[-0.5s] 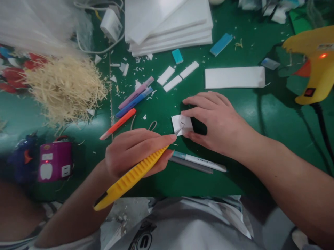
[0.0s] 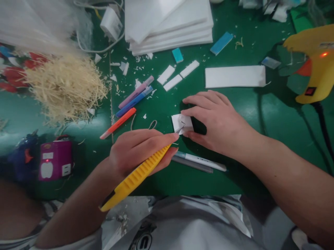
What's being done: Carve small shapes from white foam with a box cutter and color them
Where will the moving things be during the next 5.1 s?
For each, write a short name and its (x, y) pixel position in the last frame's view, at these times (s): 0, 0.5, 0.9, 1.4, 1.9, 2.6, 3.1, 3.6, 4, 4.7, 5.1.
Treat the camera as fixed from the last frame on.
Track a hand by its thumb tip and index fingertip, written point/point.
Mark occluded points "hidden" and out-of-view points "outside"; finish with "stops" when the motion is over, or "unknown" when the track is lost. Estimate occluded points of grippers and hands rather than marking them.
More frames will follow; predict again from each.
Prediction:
yellow box cutter: (140, 175) (135, 178) (134, 181) (130, 181) (137, 176) (142, 165) (143, 163) (150, 172) (149, 169) (152, 174) (149, 175)
left hand: (170, 141)/(178, 141) (166, 143)/(174, 141) (165, 144)/(174, 143) (161, 146)/(172, 146) (157, 168)/(172, 146) (161, 152)/(176, 136) (162, 152)/(176, 136) (179, 143)/(185, 137) (186, 134)/(188, 129) (183, 134)/(188, 131) (182, 134)/(187, 132)

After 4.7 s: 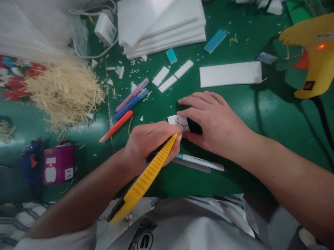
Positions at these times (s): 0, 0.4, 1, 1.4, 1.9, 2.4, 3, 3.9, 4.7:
yellow box cutter: (147, 176) (144, 178) (143, 177) (126, 174) (133, 170) (136, 170) (136, 174) (131, 182) (122, 175)
left hand: (178, 135)/(183, 133) (176, 136)/(181, 134) (175, 137)/(181, 135) (169, 134)/(178, 132) (173, 136)/(182, 135) (173, 137)/(181, 136) (174, 137)/(183, 136) (171, 140)/(177, 142) (166, 141)/(177, 140)

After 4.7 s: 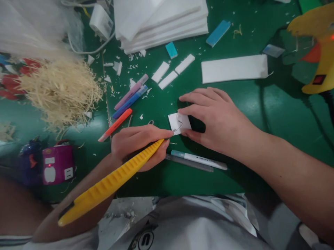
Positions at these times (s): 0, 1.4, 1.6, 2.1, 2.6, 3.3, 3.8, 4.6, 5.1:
yellow box cutter: (121, 176) (126, 169) (126, 169) (125, 169) (118, 170) (132, 166) (139, 171) (132, 178) (117, 186)
left hand: (167, 139)/(179, 139) (155, 159)/(165, 139) (149, 154)/(156, 148) (144, 154)/(161, 145) (140, 155)/(154, 148) (155, 149)/(169, 140) (168, 150)/(175, 142) (166, 141)/(175, 137) (158, 146)/(166, 143)

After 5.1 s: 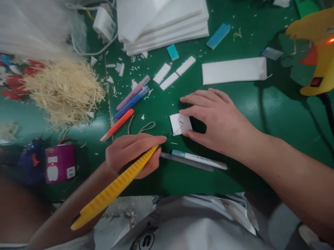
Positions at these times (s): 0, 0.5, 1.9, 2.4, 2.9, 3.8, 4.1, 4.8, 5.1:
yellow box cutter: (121, 184) (142, 164) (115, 179) (156, 138) (155, 127) stops
carved white foam piece: (181, 124) (181, 124) (181, 125) (183, 125) (189, 108) (188, 109) (189, 110) (198, 99) (190, 98)
small white foam offcut: hidden hidden hidden hidden hidden (180, 129) (180, 130) (119, 70) (103, 61)
left hand: (160, 146)/(168, 142) (174, 139)/(182, 134) (156, 143)/(164, 137) (153, 118)/(161, 112) (154, 110)/(158, 98) (194, 113)/(183, 116) (193, 115)/(180, 119) (133, 75)/(128, 66) (168, 101)/(169, 102)
right hand: (186, 128)/(180, 119) (185, 127)/(179, 120) (192, 127)/(174, 117) (190, 128)/(176, 119) (190, 108)/(182, 89) (188, 101)/(188, 95) (187, 105)/(191, 95) (197, 94)/(196, 85) (194, 101)/(193, 84)

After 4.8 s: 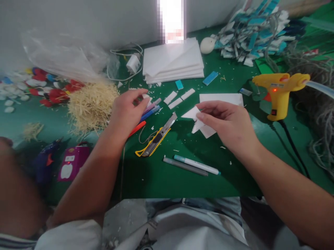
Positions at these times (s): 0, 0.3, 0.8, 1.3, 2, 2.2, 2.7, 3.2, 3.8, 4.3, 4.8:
yellow box cutter: (158, 138) (158, 138) (158, 138) (158, 138) (158, 138) (158, 138) (158, 138) (158, 138) (158, 138) (158, 138) (164, 129)
carved white foam piece: (195, 117) (190, 117) (184, 122) (181, 125) (197, 112) (191, 121) (180, 116) (186, 118) (186, 123) (186, 111) (185, 109)
plain white foam square: (208, 132) (208, 132) (208, 132) (208, 132) (208, 132) (208, 132) (208, 132) (208, 132) (208, 132) (208, 127) (195, 130)
small white foam triangle: hidden hidden hidden (185, 133) (143, 93) stops
left hand: (152, 98)/(149, 93) (176, 118)/(176, 118) (184, 126)/(184, 125) (180, 128)/(174, 132) (147, 100)/(142, 96) (171, 117)/(172, 101) (178, 123)/(173, 127) (180, 123)/(176, 125) (179, 126)/(183, 117) (176, 121)/(183, 112) (162, 131)/(159, 132)
right hand: (195, 114)/(194, 109) (193, 118)/(192, 109) (188, 126)/(185, 112) (187, 130)/(181, 122) (198, 114)/(196, 102) (191, 121)/(186, 114) (184, 119)/(186, 117) (194, 109)/(193, 119) (194, 120)/(192, 114) (206, 130)/(204, 118) (198, 135)/(189, 117)

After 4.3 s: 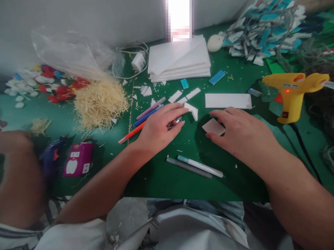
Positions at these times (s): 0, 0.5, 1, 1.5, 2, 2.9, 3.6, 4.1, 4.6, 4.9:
yellow box cutter: (174, 124) (169, 129) (170, 128) (172, 133) (171, 133) (217, 107) (257, 76) (325, 55) (294, 65) (264, 73)
plain white foam square: (213, 128) (200, 130) (200, 131) (200, 131) (200, 131) (200, 131) (225, 145) (237, 158) (154, 112) (176, 124)
left hand: (181, 121)/(188, 112) (166, 131)/(163, 131) (171, 127)/(177, 118) (177, 131)/(184, 124) (175, 131)/(181, 123) (194, 116)/(195, 116) (221, 147)/(228, 148) (232, 155)/(237, 154) (155, 110)/(159, 106) (177, 121)/(179, 111)
right hand: (211, 130)/(209, 119) (203, 135)/(194, 117) (204, 123)/(199, 111) (201, 122)/(198, 120) (203, 119)/(200, 124) (207, 119)/(212, 116) (241, 97)/(245, 101) (294, 77)/(297, 90) (264, 87)/(272, 91) (247, 93)/(250, 95)

